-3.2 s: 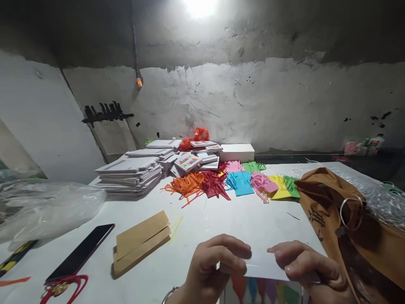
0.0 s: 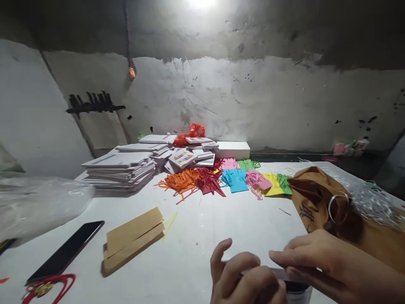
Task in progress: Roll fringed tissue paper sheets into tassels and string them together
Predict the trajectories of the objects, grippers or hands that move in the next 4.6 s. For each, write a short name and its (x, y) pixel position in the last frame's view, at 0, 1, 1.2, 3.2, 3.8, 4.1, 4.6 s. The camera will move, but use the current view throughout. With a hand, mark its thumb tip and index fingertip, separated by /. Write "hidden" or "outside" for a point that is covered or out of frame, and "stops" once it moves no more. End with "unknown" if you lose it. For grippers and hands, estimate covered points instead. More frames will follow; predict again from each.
white packet with colorful tassel picture: (278, 292) (266, 286) (266, 287) outside outside (112, 300) (123, 301)
folded brown paper sheet: (134, 239) (134, 239) (134, 239) (134, 239) (133, 249) (148, 249) (152, 249)
left hand: (262, 275)/(279, 288) (276, 267)/(291, 276) (280, 268)/(293, 277) (105, 288)/outside (109, 244)/(117, 238) (137, 244)/(141, 246) (144, 244)/(146, 249)

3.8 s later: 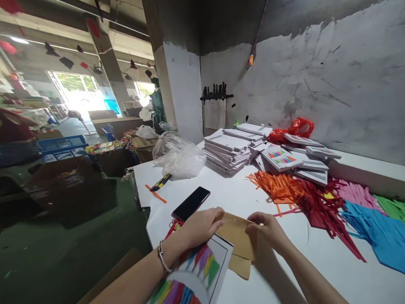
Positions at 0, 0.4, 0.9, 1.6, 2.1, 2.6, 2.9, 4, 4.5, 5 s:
white packet with colorful tassel picture: (193, 274) (218, 300) outside outside outside outside outside outside outside hidden
folded brown paper sheet: (237, 241) (259, 264) (267, 273) (264, 278) stops
left hand: (222, 221)/(225, 217) (245, 242)/(245, 245) (251, 248)/(250, 254) (251, 246)/(250, 253) (253, 249)/(251, 255) (253, 249)/(251, 253) (253, 250)/(251, 256) outside unknown
right hand: (244, 222)/(246, 224) (262, 248)/(259, 253) (270, 251)/(263, 250) (273, 258)/(265, 262) (270, 256)/(263, 255) (271, 258)/(263, 255) (267, 260)/(262, 265) outside unknown

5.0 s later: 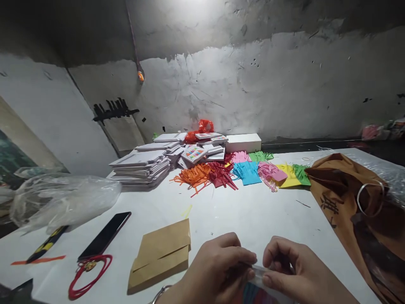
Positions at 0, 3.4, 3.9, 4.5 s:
white packet with colorful tassel picture: (259, 291) (197, 146) stops
bunch of green fringed tissue sheets: (302, 175) (302, 175) (302, 175) (294, 170)
bunch of pink fringed tissue sheets: (272, 174) (272, 174) (264, 170) (262, 168)
left hand: (248, 272)/(262, 267) (269, 190)/(267, 189) (283, 182)/(282, 178) (276, 183)/(276, 180)

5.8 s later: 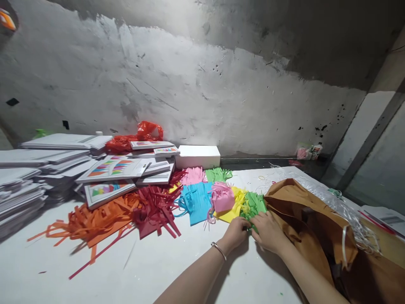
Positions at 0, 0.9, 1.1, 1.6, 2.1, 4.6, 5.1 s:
bunch of green fringed tissue sheets: (254, 207) (255, 207) (255, 207) (254, 208) (255, 208) outside outside
left hand: (254, 228)/(253, 225) (251, 221)/(249, 220) (252, 222)/(250, 221) (251, 220)/(250, 219) (254, 225)/(251, 226) outside outside

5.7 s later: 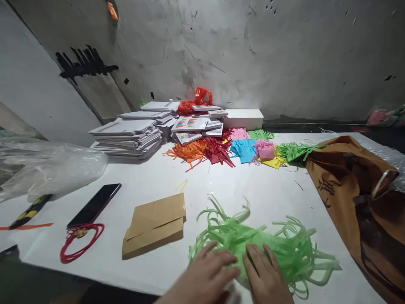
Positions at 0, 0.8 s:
left hand: (224, 280)/(239, 263) (243, 278)/(249, 269)
right hand: (252, 269)/(242, 258) (264, 283)/(259, 267)

